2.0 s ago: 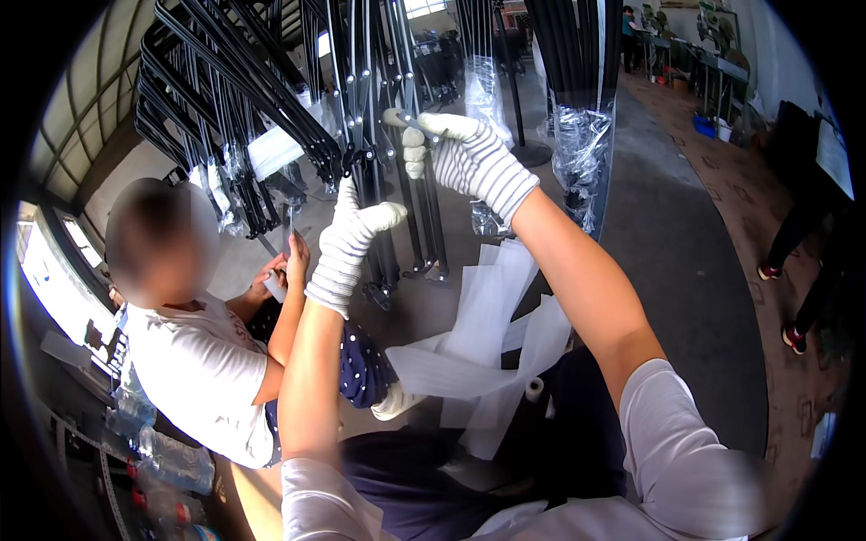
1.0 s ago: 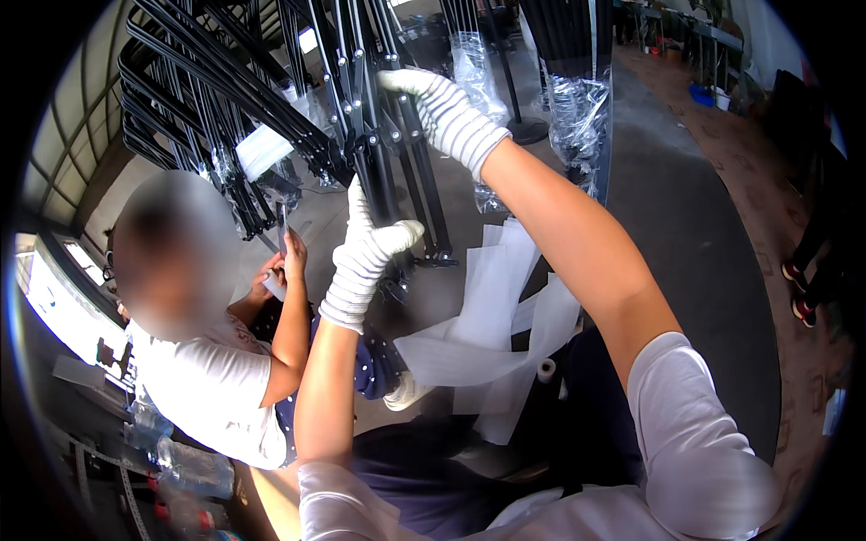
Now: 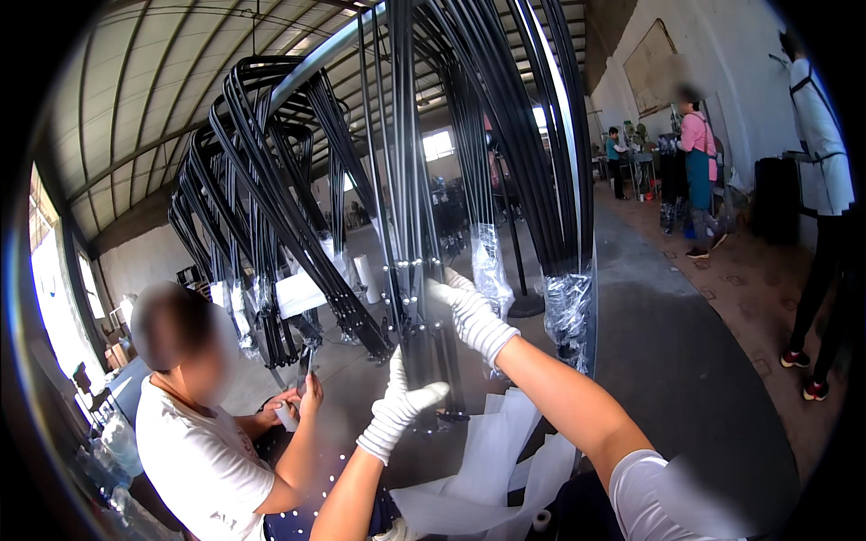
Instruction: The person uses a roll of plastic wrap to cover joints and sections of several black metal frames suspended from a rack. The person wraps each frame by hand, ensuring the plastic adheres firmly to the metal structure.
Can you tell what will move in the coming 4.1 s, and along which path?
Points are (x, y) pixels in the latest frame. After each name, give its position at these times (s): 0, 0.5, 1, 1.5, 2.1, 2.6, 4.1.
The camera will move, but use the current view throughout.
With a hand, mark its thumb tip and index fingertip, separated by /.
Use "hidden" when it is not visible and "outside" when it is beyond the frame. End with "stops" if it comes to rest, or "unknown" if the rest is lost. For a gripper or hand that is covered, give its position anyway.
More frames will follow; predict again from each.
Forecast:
roll of plastic wrap: (541, 521) (541, 521) (541, 521) (539, 520) outside (449, 505) (496, 498)
bundle of black metal frames: (425, 284) (469, 280) (504, 366) stops
left hand: (444, 390)/(405, 341) (472, 390)/(454, 358) (459, 473)/(465, 458) (420, 499)/(426, 492) (412, 502)/(413, 494) (439, 513)/(439, 496) (472, 489)/(471, 463)
right hand: (429, 284)/(423, 268) (486, 306)/(478, 295) (512, 415)/(498, 428) (538, 520)/(547, 517) outside/(537, 536) (458, 504)/(448, 482) (497, 513)/(485, 483)

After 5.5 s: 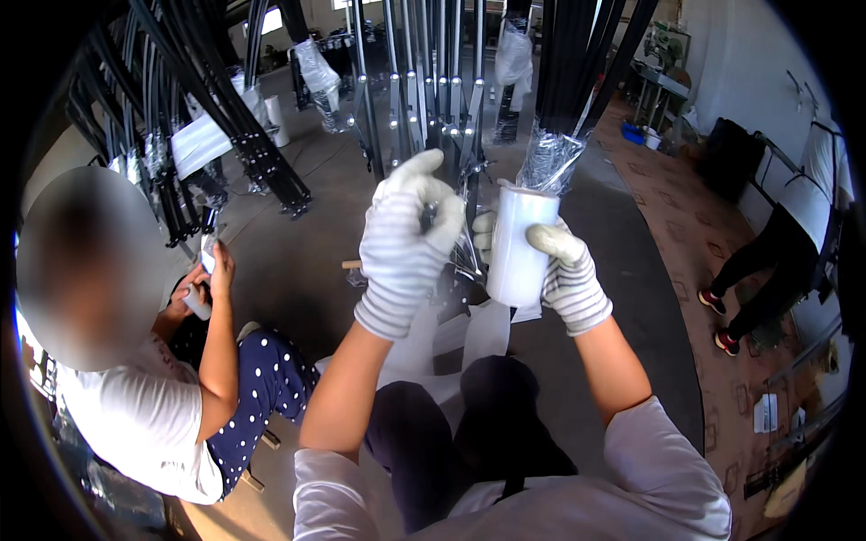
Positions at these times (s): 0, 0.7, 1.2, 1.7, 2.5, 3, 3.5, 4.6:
roll of plastic wrap: (521, 246) (546, 248) (526, 245) (534, 248) (556, 219) (582, 133) (575, 139) (520, 58)
bundle of black metal frames: (440, 115) (440, 115) (440, 115) (455, 135) (471, 139) (443, 147) (429, 144) (429, 140)
left hand: (454, 201)/(449, 195) (513, 210)/(512, 205) (480, 231)/(479, 227) (483, 184)/(479, 181) (498, 150)/(490, 135) (474, 96)/(476, 105) (464, 99)/(462, 109) (479, 59)/(478, 64)
right hand: (533, 233)/(500, 206) (571, 244)/(530, 210) (574, 215)/(506, 208) (577, 225)/(521, 212) (601, 186)/(538, 179) (588, 109)/(556, 101) (590, 103)/(543, 110) (484, 56)/(524, 52)

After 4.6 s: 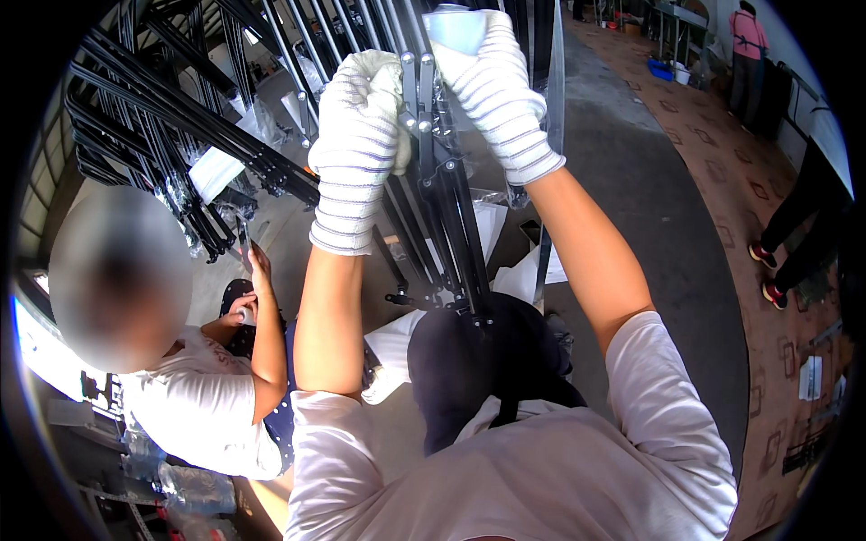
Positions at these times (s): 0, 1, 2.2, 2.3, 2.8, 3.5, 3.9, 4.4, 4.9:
roll of plastic wrap: (457, 34) (415, 72) (484, 140) (487, 142) (501, 155) (495, 162) (488, 167) (488, 165) (496, 167)
bundle of black metal frames: (419, 122) (407, 120) (419, 134) (427, 133) (438, 132) (422, 139) (420, 138) (416, 137) (426, 135)
left hand: (391, 62)/(398, 64) (389, 153)/(367, 114) (386, 171)/(389, 147) (399, 165)/(400, 142) (428, 141)/(410, 153) (374, 134)/(397, 134) (379, 146)/(388, 119) (398, 139)/(398, 133) (394, 139)/(389, 138)
right hand: (415, 46)/(464, 24) (405, 68)/(403, 45) (492, 74)/(447, 99) (506, 75)/(453, 102) (518, 85)/(467, 108) (514, 98)/(421, 134) (513, 98)/(415, 134) (503, 103)/(423, 131) (511, 107)/(429, 136)

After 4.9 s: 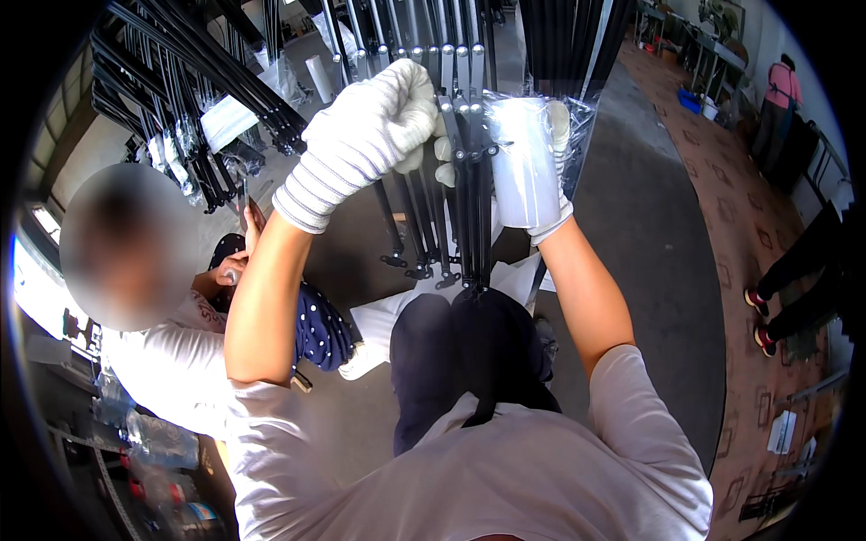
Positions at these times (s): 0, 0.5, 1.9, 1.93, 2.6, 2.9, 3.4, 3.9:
roll of plastic wrap: (524, 162) (526, 165) (528, 161) (529, 161) (499, 134) (478, 117) (515, 66) (490, 81)
bundle of black metal frames: (460, 115) (463, 115) (457, 114) (457, 114) (417, 107) (392, 108) (405, 103) (424, 111)
left hand: (428, 111)/(421, 110) (445, 126)/(438, 113) (434, 91)/(437, 79) (434, 92)/(436, 81) (393, 59)/(403, 57) (355, 39)/(367, 46) (335, 34)/(348, 42) (412, 52)/(402, 32)
right hand: (552, 105)/(460, 118) (565, 106)/(462, 118) (570, 98)/(505, 99) (567, 98)/(504, 100) (524, 83)/(481, 87) (463, 76)/(484, 59) (483, 43)/(482, 39) (510, 26)/(492, 1)

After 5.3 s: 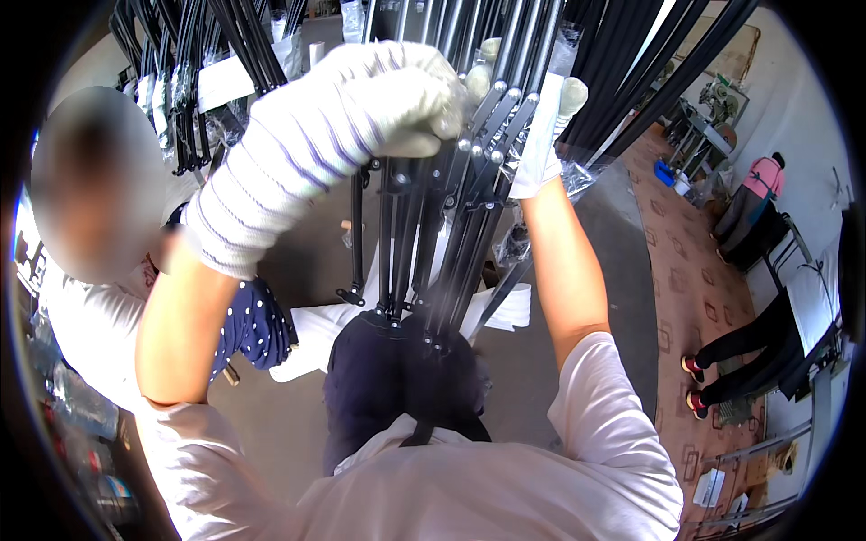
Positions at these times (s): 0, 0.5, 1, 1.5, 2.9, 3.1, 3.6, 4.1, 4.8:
roll of plastic wrap: (530, 133) (485, 82) (499, 94) (470, 80) (377, 132) (396, 169) (409, 174) (436, 208) (436, 264)
bundle of black metal frames: (480, 149) (479, 144) (492, 151) (491, 153) (502, 156) (503, 158) (501, 150) (498, 141) (482, 187)
left hand: (438, 94)/(444, 111) (437, 77)/(451, 81) (485, 90)/(476, 80) (479, 88)/(444, 44) (359, 118)/(421, 94) (380, 225)/(418, 113) (392, 224)/(454, 117) (442, 299)/(434, 138) (492, 169)/(537, 171)
right hand: (610, 93)/(483, 45) (509, 63)/(497, 45) (524, 57)/(507, 46) (540, 50)/(477, 32) (492, 75)/(507, 36) (487, 83)/(498, 50) (498, 177)/(511, 141) (446, 274)/(514, 191) (377, 302)/(453, 222)

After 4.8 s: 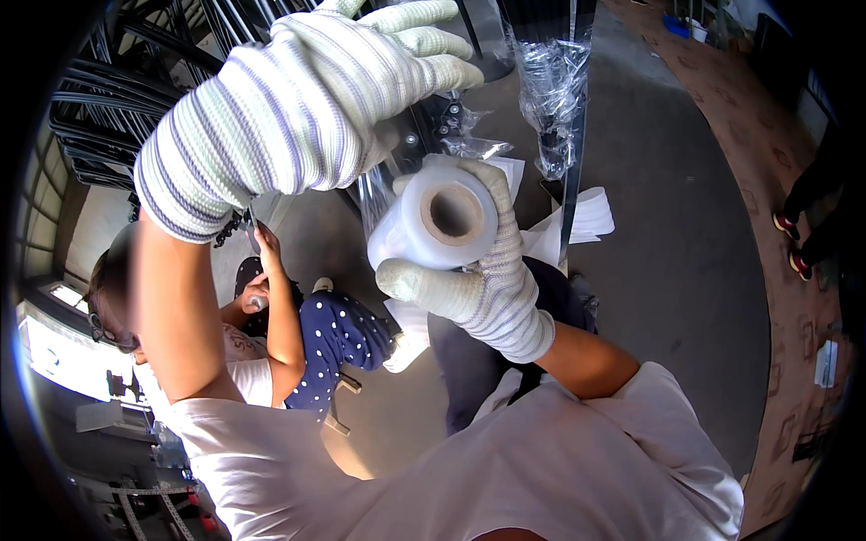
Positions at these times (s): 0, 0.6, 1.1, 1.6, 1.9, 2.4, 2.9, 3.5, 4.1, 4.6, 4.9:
roll of plastic wrap: (433, 220) (439, 239) (500, 212) (487, 49) (450, 27) (451, 42) (454, 46) (396, 17) (321, 41) (297, 47) (278, 63)
bundle of black metal frames: (426, 122) (415, 174) (411, 185) (439, 225) (439, 225) (391, 94) (389, 72) (419, 76) (404, 85) (378, 88) (366, 100)
left hand: (424, 98)/(483, 70) (445, 109)/(487, 91) (449, 114)/(489, 100) (462, 165)/(500, 132) (383, 191)/(339, 149) (386, 122)/(376, 81) (466, 75)/(359, 46) (406, 72)/(369, 50) (371, 61)/(294, 49) (352, 51)/(284, 49) (331, 68)/(265, 59)
right hand: (390, 284)/(430, 169) (416, 282)/(433, 196) (478, 193)/(498, 156) (471, 23)/(477, 25) (392, 36)/(457, 5) (406, 55)/(460, 23) (416, 57)/(460, 25) (390, 13)/outside (359, 2)/(338, 5) (305, 50)/(297, 7) (259, 68)/(278, 33)

